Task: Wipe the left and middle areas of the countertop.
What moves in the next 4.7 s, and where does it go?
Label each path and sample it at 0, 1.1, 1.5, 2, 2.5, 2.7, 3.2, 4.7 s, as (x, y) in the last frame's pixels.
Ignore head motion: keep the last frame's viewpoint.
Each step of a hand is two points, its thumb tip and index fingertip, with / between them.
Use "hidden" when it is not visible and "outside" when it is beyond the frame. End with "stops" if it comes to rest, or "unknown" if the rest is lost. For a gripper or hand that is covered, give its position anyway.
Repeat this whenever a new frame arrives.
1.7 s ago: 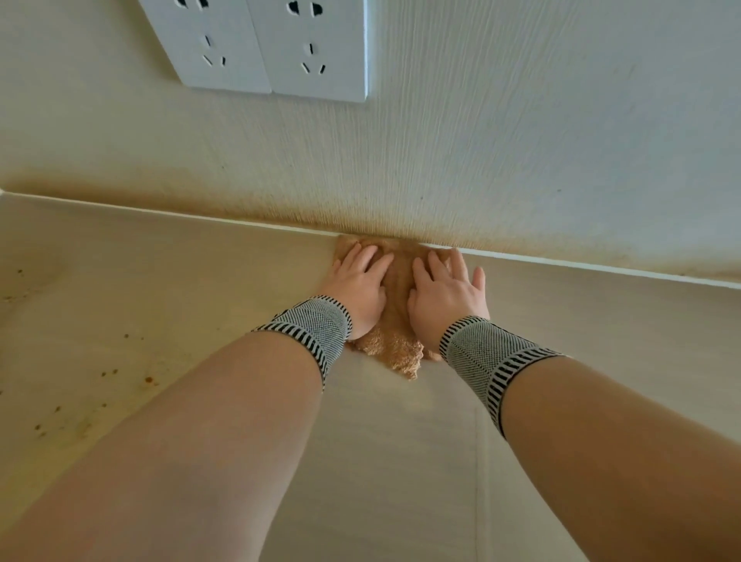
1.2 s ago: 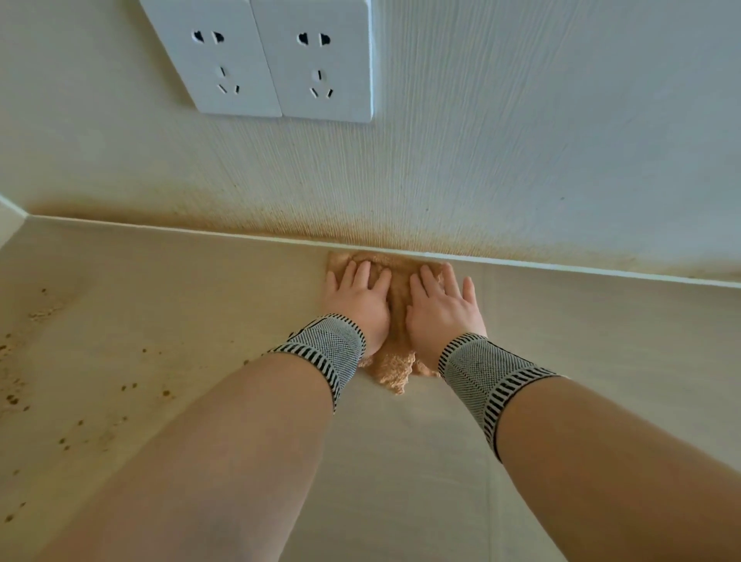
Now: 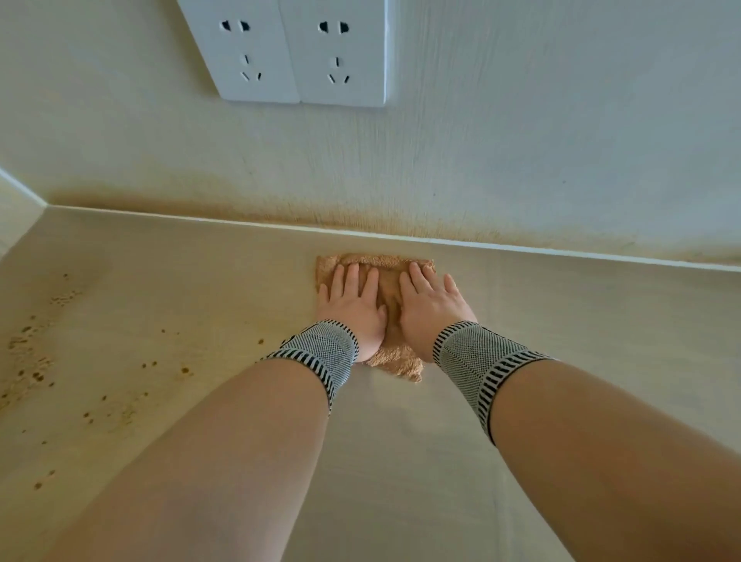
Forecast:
brown cleaning cloth: (390, 311) (423, 431) (437, 420) (423, 442) (433, 449) (493, 433) (443, 458) (403, 525)
left hand: (382, 299)/(370, 263) (365, 377)/(362, 344) (354, 424)/(344, 364) (344, 425)/(343, 362) (341, 432)/(336, 365) (324, 456)/(311, 376) (323, 496)/(316, 395) outside/(291, 448)
right hand: (406, 304)/(406, 263) (401, 428)/(410, 365) (390, 414)/(403, 359) (391, 453)/(368, 390) (413, 445)/(399, 391) (451, 429)/(472, 376) (403, 477)/(420, 395) (379, 545)/(350, 476)

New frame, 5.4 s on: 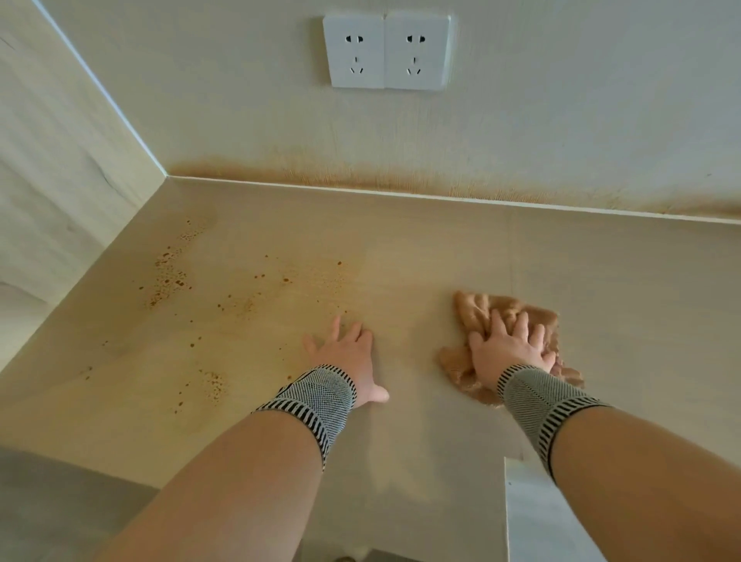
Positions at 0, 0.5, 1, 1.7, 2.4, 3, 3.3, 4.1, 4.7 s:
brown cleaning cloth: (505, 345) (472, 361) (456, 370) (393, 393) (421, 404) (333, 432) (424, 434) (427, 473) (410, 459)
left hand: (387, 392)/(367, 325) (335, 405)/(313, 336) (336, 406)/(315, 338) (305, 436)/(297, 354) (298, 451)/(295, 362) (277, 467)/(276, 379) (277, 474)/(276, 384) (277, 470)/(273, 392) (279, 475)/(277, 402)
right hand: (475, 334)/(497, 311) (437, 353)/(461, 325) (411, 371)/(445, 329) (388, 400)/(367, 356) (369, 405)/(405, 357) (314, 452)/(305, 390) (375, 433)/(415, 390) (394, 461)/(429, 424) (387, 453)/(421, 420)

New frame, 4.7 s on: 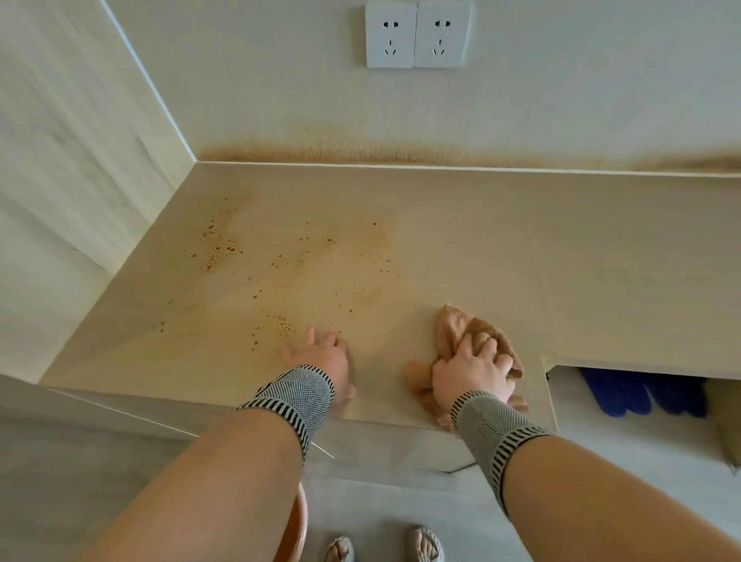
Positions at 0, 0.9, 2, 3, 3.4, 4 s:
brown cleaning cloth: (465, 364) (441, 372) (367, 367) (345, 370) (396, 362) (296, 380)
left hand: (356, 389)/(341, 336) (302, 390)/(308, 336) (301, 387)/(301, 336) (268, 390)/(261, 338) (268, 391)/(260, 338) (231, 385)/(237, 342)
right hand: (447, 358)/(469, 335) (429, 364)/(462, 353) (345, 392)/(358, 333) (321, 399)/(325, 333) (349, 378)/(390, 331) (277, 410)/(276, 348)

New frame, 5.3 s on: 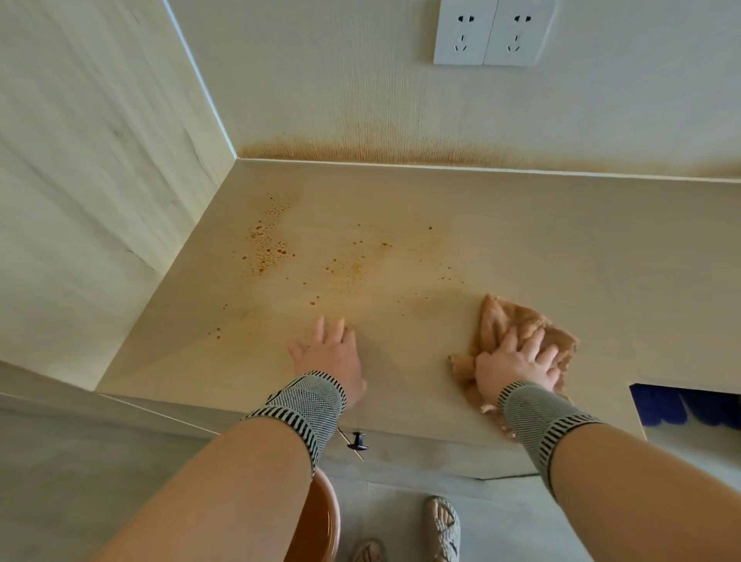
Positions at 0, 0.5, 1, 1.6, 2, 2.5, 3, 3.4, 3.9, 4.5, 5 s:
brown cleaning cloth: (516, 355) (487, 330) (446, 360) (477, 346) (465, 324) (455, 319) (473, 311) (469, 340) (479, 337) (483, 326) (434, 315)
left hand: (360, 375)/(349, 322) (371, 370)/(365, 334) (373, 370)/(366, 335) (375, 370)/(365, 336) (432, 321)/(424, 299) (431, 271)/(431, 298) (450, 275)/(449, 265) (405, 341)/(392, 294) (381, 355)/(382, 318) (377, 359)/(380, 318) (383, 353)/(380, 320)
right hand: (492, 354)/(518, 326) (488, 337)/(478, 302) (448, 377)/(420, 332) (475, 336)/(465, 332) (484, 291)/(473, 286) (473, 280)/(464, 282) (491, 280)/(486, 282) (482, 313)/(525, 278) (482, 348)/(465, 313) (477, 320)/(478, 328) (406, 337)/(399, 313)

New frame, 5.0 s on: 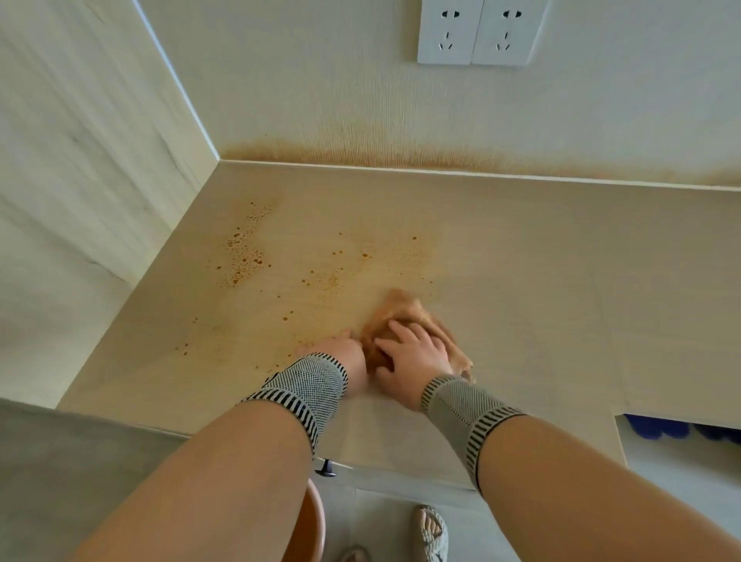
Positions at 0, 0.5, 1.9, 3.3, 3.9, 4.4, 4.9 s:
brown cleaning cloth: (410, 336) (458, 325) (421, 318) (410, 286) (400, 282) (437, 266) (477, 270)
left hand: (355, 375)/(356, 337) (349, 357)/(342, 350) (360, 333)/(348, 321) (354, 308)/(364, 278) (353, 283)/(356, 250) (348, 279)/(351, 248) (338, 281)/(352, 248)
right hand: (378, 360)/(373, 332) (436, 334)/(454, 295) (416, 329)/(399, 290) (409, 297)/(399, 257) (396, 288)/(383, 256) (425, 271)/(435, 238) (461, 273)/(483, 248)

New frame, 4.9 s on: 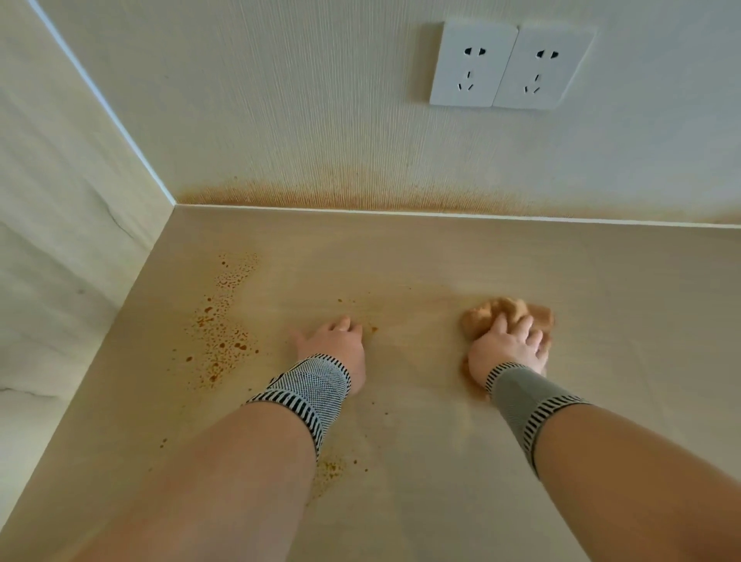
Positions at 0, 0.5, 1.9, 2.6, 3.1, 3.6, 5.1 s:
brown cleaning cloth: (505, 338) (479, 344) (491, 307) (460, 299) (372, 306) (428, 273) (318, 241)
left hand: (346, 367)/(356, 318) (342, 365)/(356, 319) (341, 354)/(352, 314) (335, 330)/(323, 295) (319, 321)/(322, 307) (315, 313)/(316, 283) (294, 261)/(297, 221)
right hand: (488, 345)/(507, 311) (477, 352)/(472, 316) (486, 311)/(479, 286) (457, 299)/(449, 278) (364, 311)/(342, 289) (410, 274)/(417, 252) (317, 255)/(319, 224)

